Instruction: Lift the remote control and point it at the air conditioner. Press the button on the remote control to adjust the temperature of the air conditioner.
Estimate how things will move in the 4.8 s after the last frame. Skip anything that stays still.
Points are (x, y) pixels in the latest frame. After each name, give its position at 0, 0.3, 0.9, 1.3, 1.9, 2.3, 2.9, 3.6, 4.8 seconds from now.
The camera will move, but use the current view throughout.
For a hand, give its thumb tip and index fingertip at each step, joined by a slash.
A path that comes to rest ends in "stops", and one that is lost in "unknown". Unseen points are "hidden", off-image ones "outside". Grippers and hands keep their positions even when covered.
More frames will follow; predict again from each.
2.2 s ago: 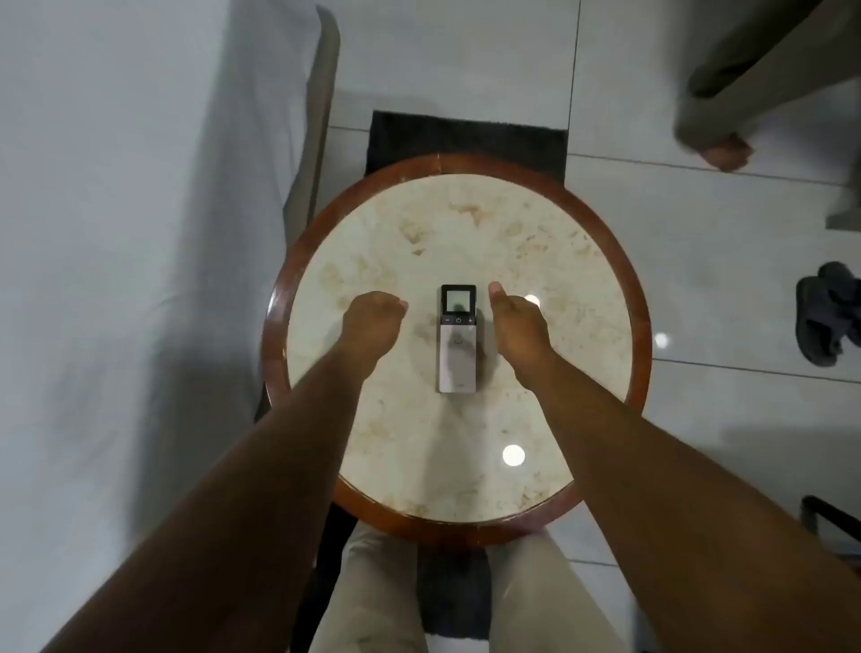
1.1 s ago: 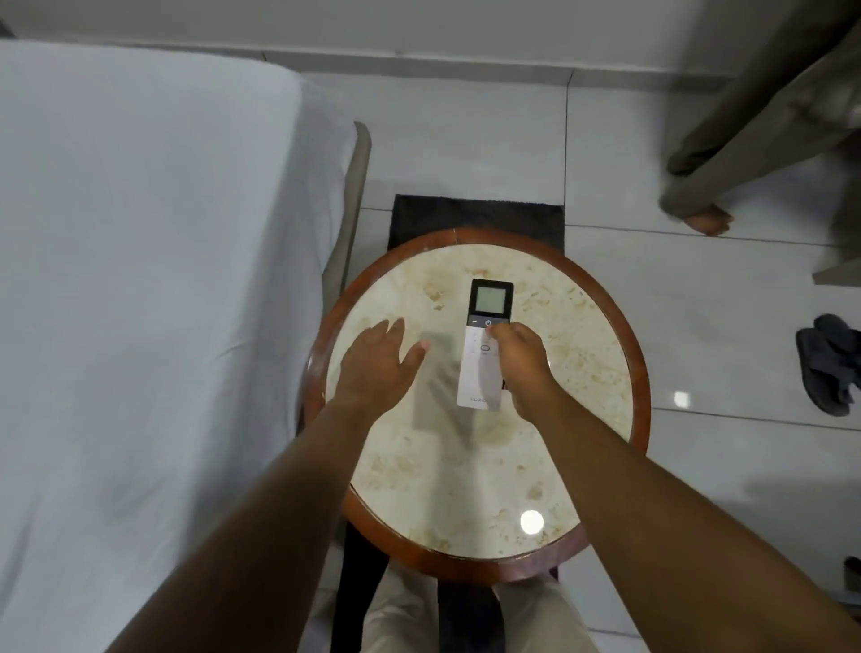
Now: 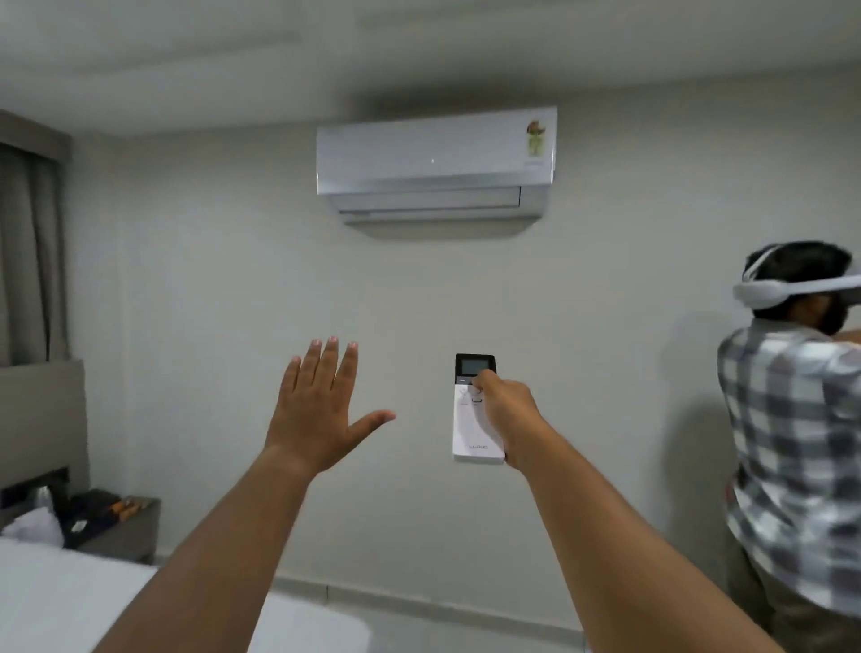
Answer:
white remote control with black display: (475, 408) (480, 335) (484, 305) (490, 323) (491, 320) (485, 318) stops
left hand: (387, 410)/(345, 341) (376, 331)/(327, 257) (395, 311)/(344, 241) (400, 312)/(354, 258) (401, 312)/(354, 259) (395, 308)/(348, 255) (387, 302)/(339, 250) (381, 289)/(333, 257) (366, 281)/(318, 255)
right hand: (478, 391)/(474, 400) (482, 308)/(479, 319) (484, 286)/(484, 295) (489, 300)/(491, 310) (492, 299)/(493, 308) (486, 297)/(486, 304) (480, 295)/(474, 299) (478, 302)/(478, 301) (479, 308)/(477, 305)

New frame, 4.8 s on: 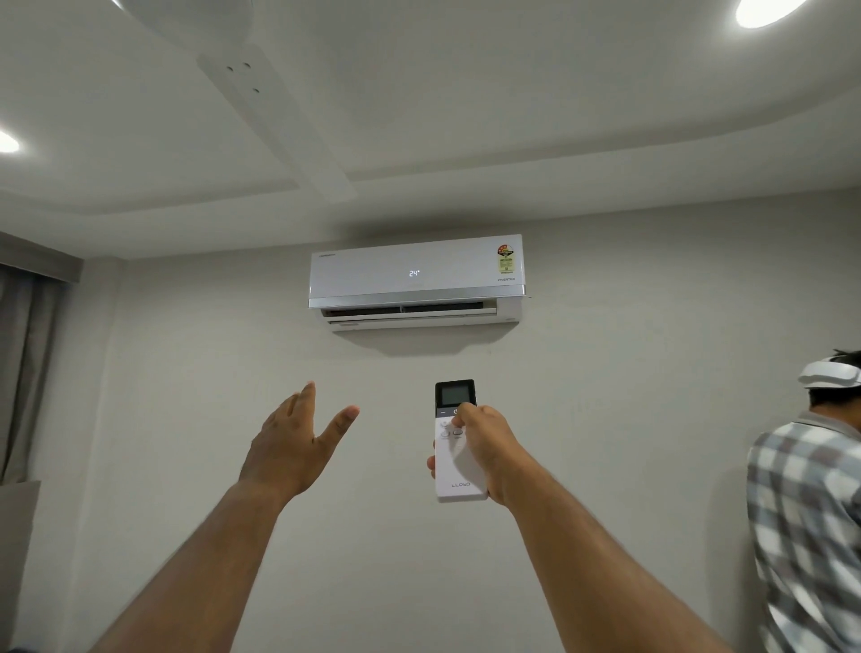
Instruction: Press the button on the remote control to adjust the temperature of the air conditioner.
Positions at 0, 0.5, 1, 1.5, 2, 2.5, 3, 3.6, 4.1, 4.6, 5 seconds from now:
left hand: (350, 410)/(307, 382) (350, 417)/(306, 388) (365, 436)/(324, 381) (375, 438)/(333, 381) (378, 435)/(334, 375) (374, 437)/(330, 377) (371, 439)/(327, 376) (366, 438)/(323, 377) (364, 435)/(320, 374) (365, 426)/(319, 366) (366, 422)/(319, 363)

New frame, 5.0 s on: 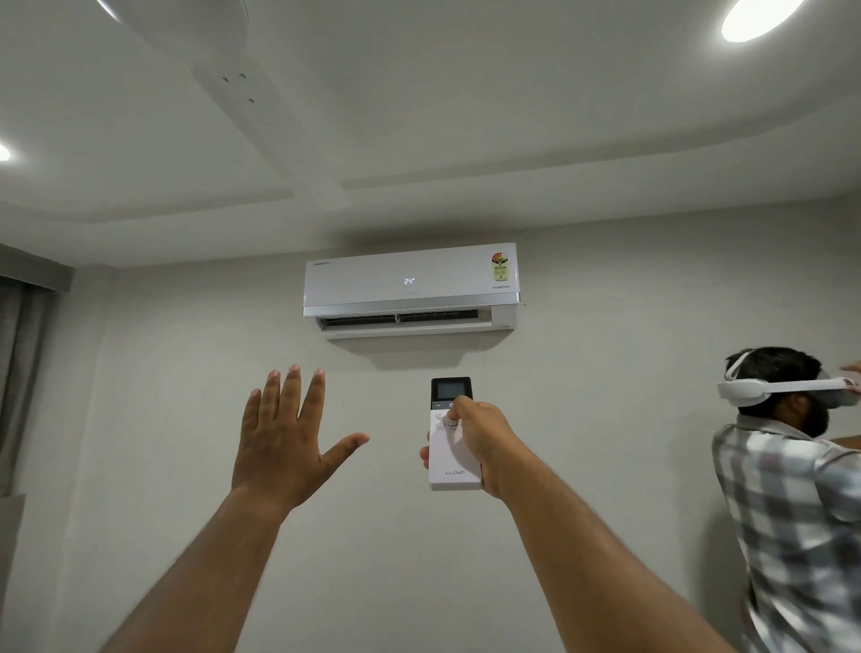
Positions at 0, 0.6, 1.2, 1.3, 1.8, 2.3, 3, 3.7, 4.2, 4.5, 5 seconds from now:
white remote control with black display: (453, 434) (450, 431) (449, 430) (448, 429) (449, 431) (451, 432) (450, 432) (450, 430) (453, 432) (453, 430) (458, 506)
left hand: (360, 432)/(313, 372) (357, 430)/(309, 369) (356, 428)/(307, 366) (356, 427)/(307, 367) (351, 429)/(302, 369) (353, 428)/(305, 367) (349, 429)/(302, 370) (348, 431)/(300, 369) (349, 428)/(300, 372) (352, 418)/(303, 373) (391, 487)/(397, 495)
right hand: (451, 425)/(446, 420) (448, 423)/(442, 418) (447, 421)/(441, 417) (446, 420)/(440, 416) (446, 422)/(441, 418) (449, 424)/(444, 420) (446, 424)/(439, 421) (447, 422)/(442, 418) (463, 422)/(446, 422) (465, 423)/(447, 421) (470, 503)/(465, 496)

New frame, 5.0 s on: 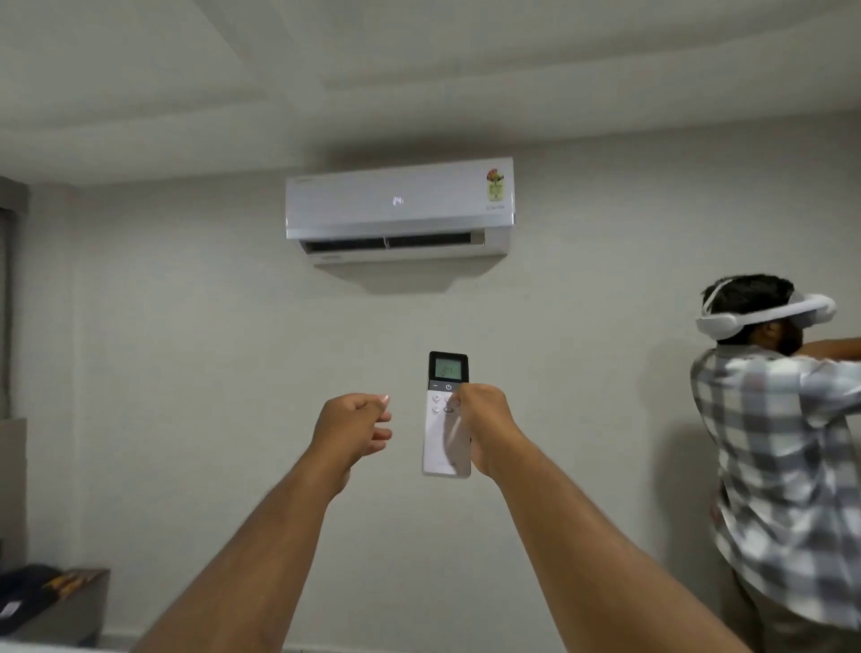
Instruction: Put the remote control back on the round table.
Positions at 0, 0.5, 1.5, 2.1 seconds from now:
white remote control with black display: (448, 413) (466, 584) outside outside
left hand: (381, 397)/(387, 405) (441, 582)/(448, 579) outside outside
right hand: (459, 411)/(455, 404) (480, 582)/(466, 577) outside outside

